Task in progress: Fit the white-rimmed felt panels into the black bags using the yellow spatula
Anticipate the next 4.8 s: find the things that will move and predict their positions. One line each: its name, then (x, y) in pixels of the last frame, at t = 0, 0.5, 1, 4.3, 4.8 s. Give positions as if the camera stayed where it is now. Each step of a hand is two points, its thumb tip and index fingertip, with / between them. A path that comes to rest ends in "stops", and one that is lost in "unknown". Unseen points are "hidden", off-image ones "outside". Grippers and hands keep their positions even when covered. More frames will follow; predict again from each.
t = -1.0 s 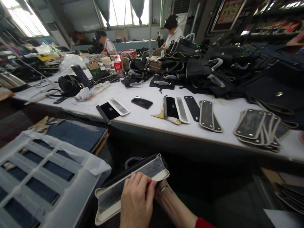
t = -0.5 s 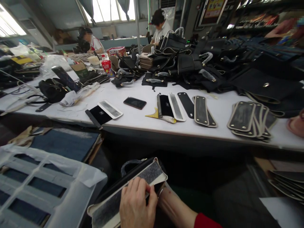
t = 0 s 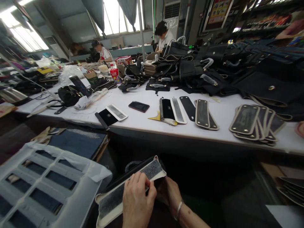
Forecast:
black bag with white-rimmed felt panel: (129, 185) (129, 188) (129, 188) (140, 182) (138, 179)
left hand: (148, 181)/(149, 189) (149, 183)/(150, 191) (141, 191)/(146, 195) (172, 147)/(175, 165) (172, 171)/(168, 175)
right hand: (165, 173)/(163, 183) (166, 202)/(154, 185) (160, 205)/(150, 190) unknown

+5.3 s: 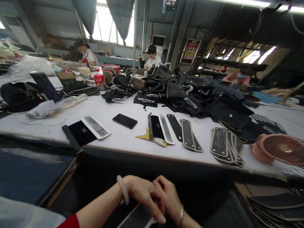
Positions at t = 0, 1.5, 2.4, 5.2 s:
black bag with white-rimmed felt panel: (138, 217) outside (129, 226) outside
yellow spatula: (151, 137) outside outside hidden
left hand: outside/(162, 220) (155, 226)/(167, 196) (153, 219)/(166, 192) (146, 191)/(151, 193)

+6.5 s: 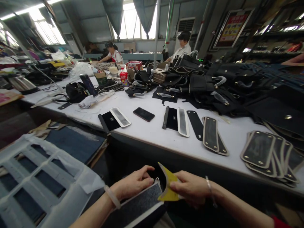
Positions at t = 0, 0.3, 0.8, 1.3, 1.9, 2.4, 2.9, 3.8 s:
black bag with white-rimmed felt panel: (135, 206) (139, 204) (140, 202) (139, 204) (135, 211) (131, 215) (132, 213) (133, 208)
yellow spatula: (171, 186) (167, 176) (165, 175) (166, 181) (166, 187) (171, 202) (170, 178) (161, 168)
left hand: (154, 181)/(155, 172) (152, 180)/(151, 159) (154, 178)/(158, 176) (154, 180)/(156, 182) (154, 182)/(156, 184) (153, 181)/(159, 181) (154, 183)/(158, 183) (154, 182)/(158, 186)
right hand: (170, 183)/(174, 192) (156, 162)/(165, 168) (151, 165)/(161, 167) (152, 167)/(162, 172) (154, 169)/(164, 177) (161, 179)/(169, 191) (168, 167)/(161, 177) (157, 181)/(155, 177)

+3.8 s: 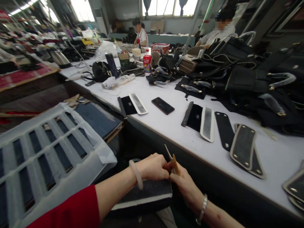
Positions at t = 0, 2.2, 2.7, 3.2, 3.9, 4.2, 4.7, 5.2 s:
black bag with white-rimmed felt panel: (142, 192) hidden hidden hidden (132, 195) (128, 199) (133, 191) (130, 193)
yellow spatula: (175, 166) (103, 176) (106, 179) (107, 181) (114, 183) (114, 190) (122, 169) (108, 172)
right hand: (168, 176)/(167, 172) (85, 189)/(101, 175) (87, 187)/(102, 177) (85, 186)/(102, 177) (92, 183)/(109, 179) (95, 184)/(110, 183) (107, 157)/(117, 170) (98, 187)/(100, 181)

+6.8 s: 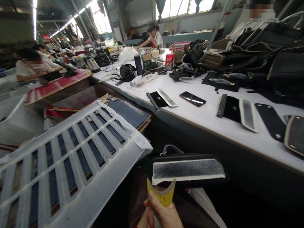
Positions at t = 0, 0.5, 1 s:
right hand: (151, 191)/(144, 206) (154, 184)/(143, 199) (153, 184)/(142, 201)

